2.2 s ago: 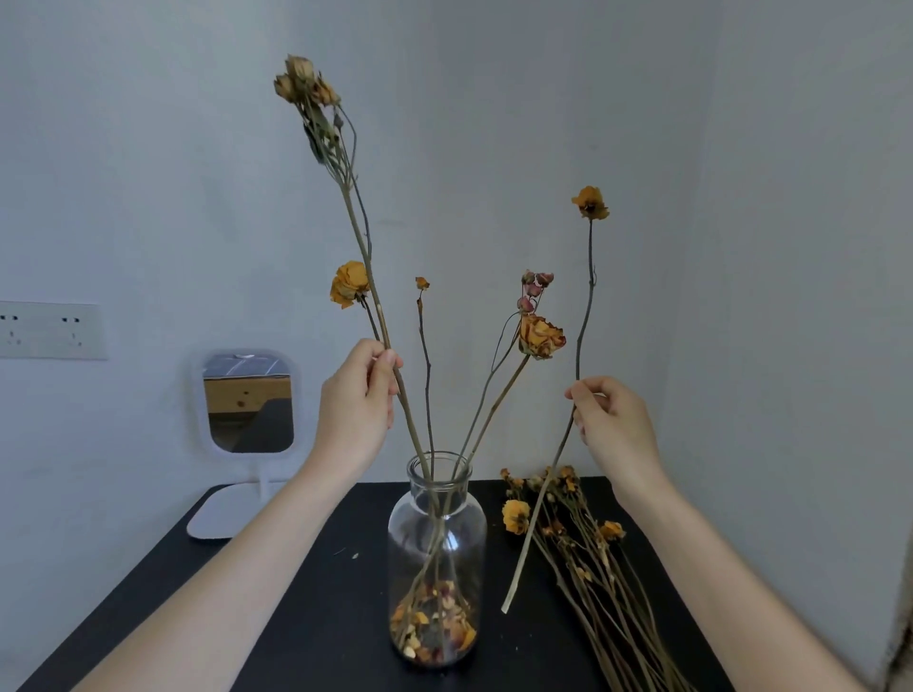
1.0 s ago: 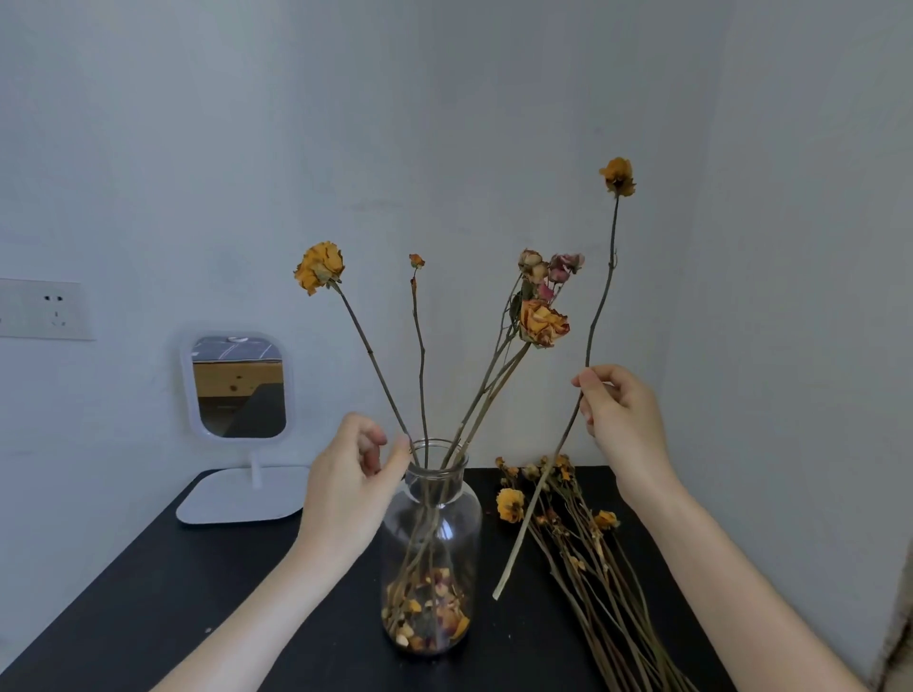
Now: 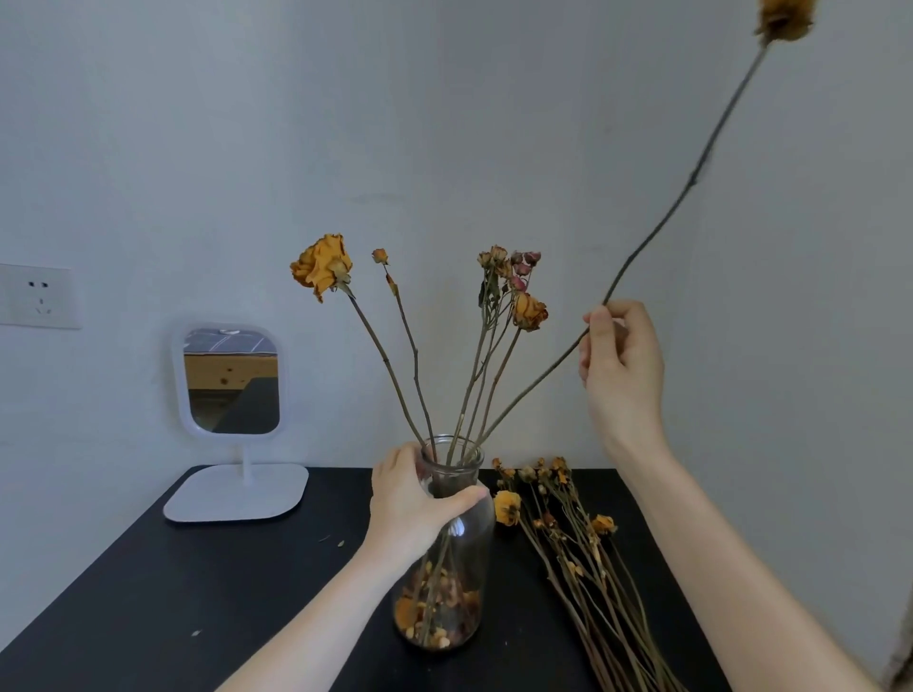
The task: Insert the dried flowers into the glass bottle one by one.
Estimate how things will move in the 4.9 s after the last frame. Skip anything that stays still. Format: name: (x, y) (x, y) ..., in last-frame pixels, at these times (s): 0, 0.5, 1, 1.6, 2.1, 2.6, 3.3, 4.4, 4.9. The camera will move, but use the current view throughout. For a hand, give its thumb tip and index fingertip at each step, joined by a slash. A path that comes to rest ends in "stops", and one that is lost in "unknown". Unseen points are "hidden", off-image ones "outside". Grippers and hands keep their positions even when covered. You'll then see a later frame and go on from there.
dried orange rose on a long stem: (612, 288) (506, 403) (504, 420) stops
dried yellow rose on a thick stem: (568, 602) (568, 602) (568, 602) (568, 602) (568, 602) (573, 604) (544, 613) (535, 618) (553, 597)
dried spray of small orange buds with leaves: hidden hidden hidden hidden hidden hidden (604, 610) (577, 599) (600, 496)
left hand: (490, 489)/(446, 457) (486, 482)/(443, 448) (487, 480)/(446, 451) (460, 492)/(400, 451) (572, 590)/(562, 600) (563, 577)/(559, 602) (532, 543)/(536, 570) (521, 567)/(528, 593) (547, 539)/(553, 565)
right hand: (597, 307)/(584, 315) (489, 410)/(491, 411) (475, 432)/(473, 437) (476, 433)/(480, 423) (605, 530)/(599, 528) (580, 574)/(582, 590) (552, 581)/(566, 596) (553, 564)/(559, 583) (597, 483)/(602, 507)

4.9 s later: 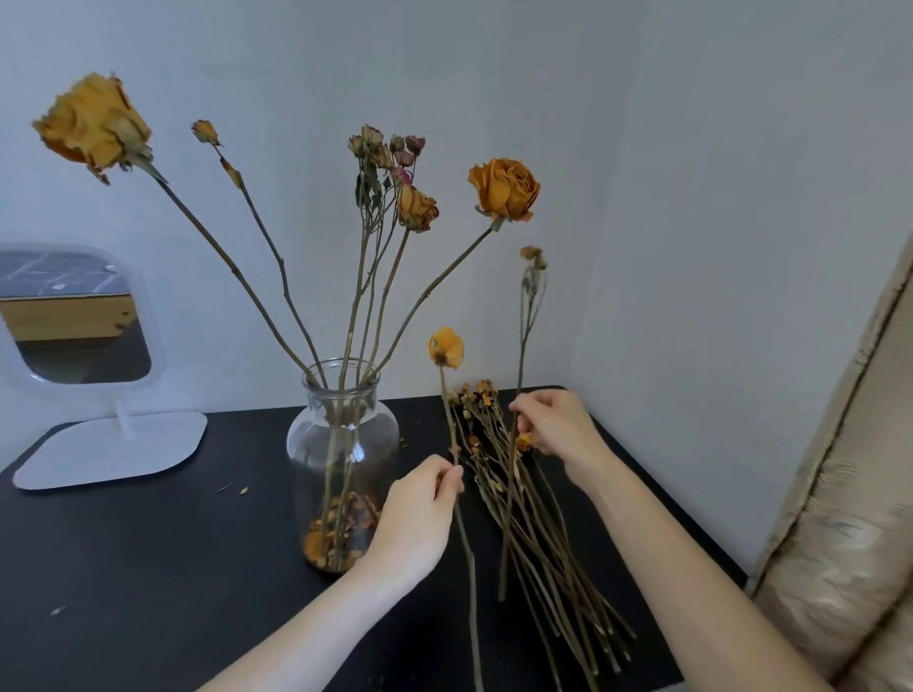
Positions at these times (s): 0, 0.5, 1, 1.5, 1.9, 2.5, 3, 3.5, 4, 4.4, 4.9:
dried yellow rose on a thick stem: (459, 521) (410, 515) (270, 342) (293, 273) (286, 155) (352, 356) (361, 368) stops
dried spray of small orange buds with leaves: (515, 414) (549, 317) (530, 297) (528, 304) (527, 302) (541, 254) (570, 207) (546, 193) (433, 225) (384, 312) (386, 314)
left hand: (457, 463)/(463, 488) (429, 485)/(427, 517) (286, 291)/(294, 343) (298, 239)/(314, 275) (269, 125)/(288, 159) (354, 342)/(339, 370) (338, 414)/(296, 383) (376, 415)/(348, 380) (380, 414)/(344, 380) (379, 414)/(344, 380) (382, 405)/(352, 378)
right hand: (512, 402)/(516, 425) (530, 338)/(521, 338) (508, 322)/(498, 322) (509, 322)/(500, 322) (504, 324)/(495, 324) (499, 303)/(489, 308) (515, 253)/(503, 259) (490, 238)/(479, 243) (392, 279)/(386, 292) (370, 288)/(369, 293) (376, 300)/(372, 300)

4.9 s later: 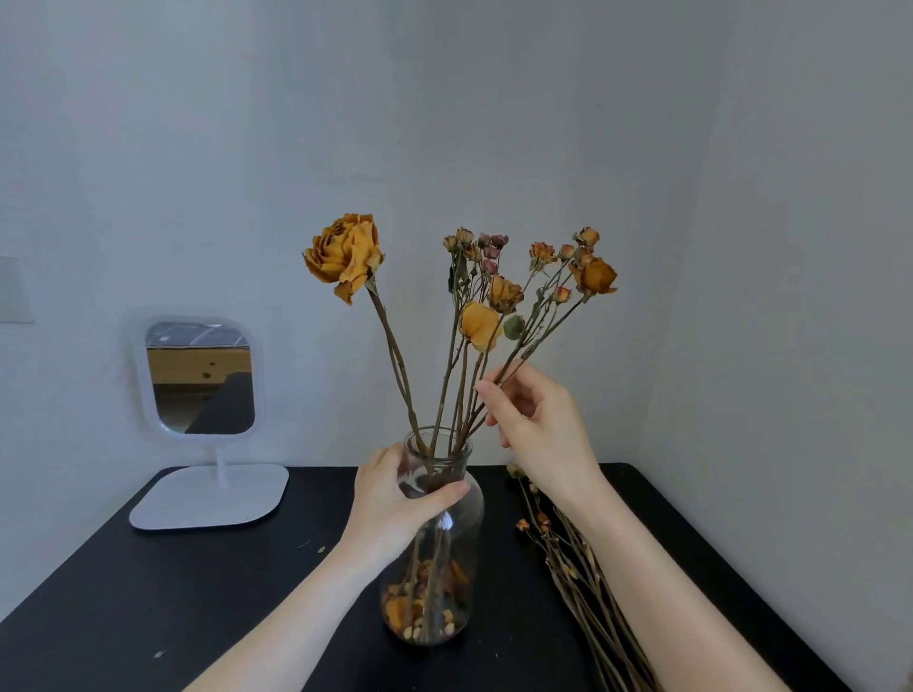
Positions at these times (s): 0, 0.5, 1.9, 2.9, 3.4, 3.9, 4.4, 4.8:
short dried sprig with red-orange buds: hidden hidden (555, 625) (530, 579) (429, 425) (433, 383) (450, 450) (446, 474)
dried gray-green rose on a long stem: hidden hidden (599, 625) (618, 509) (594, 452) (589, 446) (589, 444) (597, 441)
left hand: (470, 480)/(438, 449) (456, 484)/(417, 435) (550, 559)/(555, 591) (545, 557)/(545, 575) (435, 428)/(444, 425) (439, 372)/(450, 362) (455, 430)/(453, 425) (429, 489)/(412, 492)
right hand: (478, 383)/(474, 383) (497, 387)/(499, 372) (568, 581)/(582, 590) (606, 480)/(597, 491) (587, 450)/(574, 461) (580, 446)/(570, 454) (578, 442)/(572, 453) (586, 441)/(577, 450)

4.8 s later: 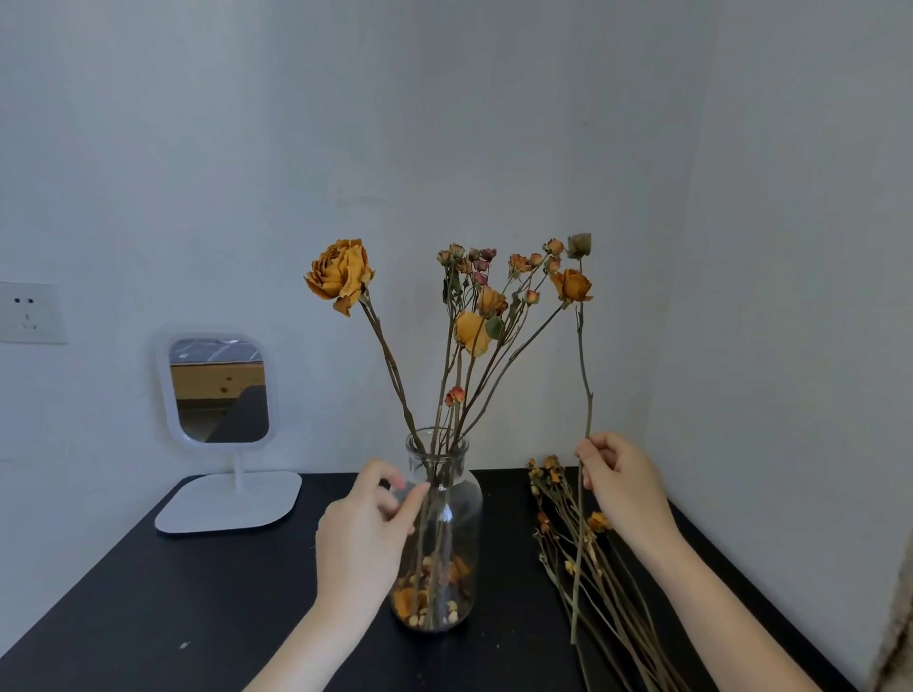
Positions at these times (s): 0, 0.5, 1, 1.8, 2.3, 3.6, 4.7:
clear glass bottle: (441, 534) (435, 536) (431, 543) (429, 552) (430, 553) (431, 554) (440, 546)
dried gray-green rose on a long stem: (586, 439) (622, 337) (672, 281) (689, 290) (590, 328) (480, 394) (471, 420)
left hand: (428, 486)/(411, 488) (456, 483)/(446, 441) (471, 482)/(442, 446) (456, 495)/(437, 470) (463, 496)/(432, 452) (466, 496)/(434, 453) (447, 509)/(394, 476)
right hand: (576, 439)/(568, 448) (592, 379)/(574, 391) (595, 343)/(576, 357) (615, 334)/(594, 352) (544, 366)/(528, 380) (470, 395)/(463, 395) (567, 458)/(564, 455)

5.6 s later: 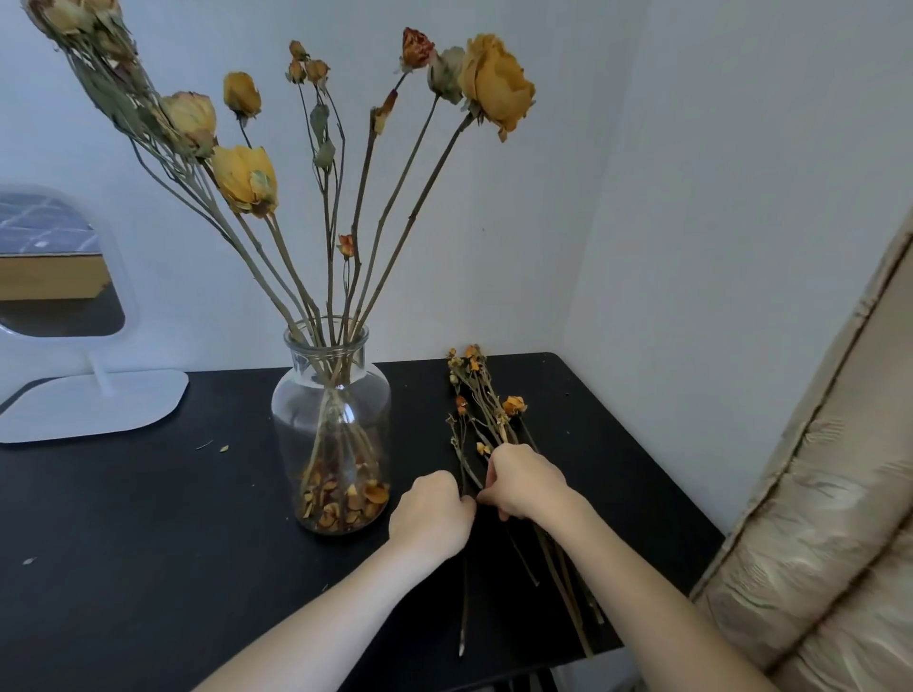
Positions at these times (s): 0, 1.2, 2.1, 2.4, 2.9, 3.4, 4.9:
clear glass bottle: (332, 432) (332, 432) (332, 432) (332, 432) (330, 439) (347, 435) (348, 411)
short dried stem with a red bloom: (465, 525) (160, 184) (310, 269) (353, 337) stops
dried stem with a long leaf and dark tip: (495, 507) (449, 306) (411, 269) (411, 270) (372, 252) (385, 276) hidden
left hand: (468, 490)/(460, 510) (174, 261)/(191, 277) (302, 278)/(306, 280) (303, 338)/(295, 327) (360, 378)/(334, 335) (387, 365)/(347, 333) (364, 415)/(308, 394)
right hand: (484, 496)/(488, 494) (433, 312)/(431, 312) (394, 281)/(395, 282) (396, 283)/(397, 287) (364, 252)/(363, 251) (382, 278)/(381, 274) (460, 350)/(461, 342)

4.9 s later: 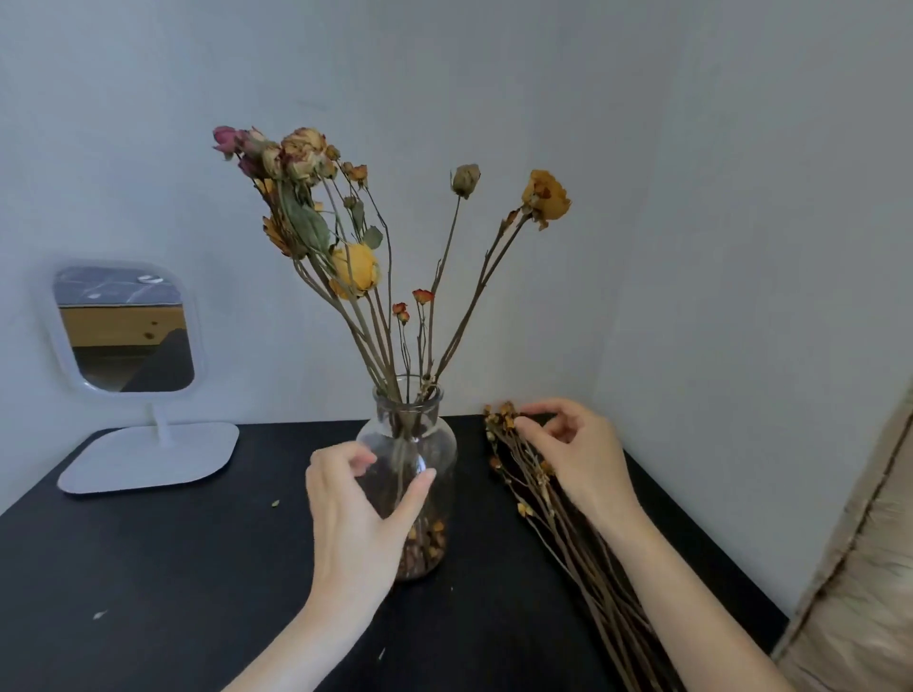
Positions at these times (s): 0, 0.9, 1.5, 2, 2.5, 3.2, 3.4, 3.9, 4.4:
short dried stem with a small yellow bud: (571, 571) (576, 573) (583, 583) (579, 578) (574, 554) (562, 561) (568, 511) (496, 523) (415, 512)
forked dried stem with a dark red bud: (555, 554) (555, 554) (555, 554) (555, 554) (555, 554) (555, 554) (555, 554) (555, 554) (574, 545)
left hand: (431, 479)/(380, 459) (551, 530)/(541, 552) (550, 529)/(540, 541) (543, 525)/(530, 537) (535, 498)/(536, 514) (526, 501)/(530, 518) (537, 452)/(538, 457) (457, 464)/(460, 481) (391, 472)/(392, 490)
right hand: (516, 416)/(517, 408) (552, 526)/(556, 532) (572, 509)/(571, 521) (574, 515)/(575, 524) (578, 520)/(583, 527) (585, 525)/(590, 530) (585, 525)/(590, 530) (544, 516)/(543, 500) (518, 501)/(515, 505)

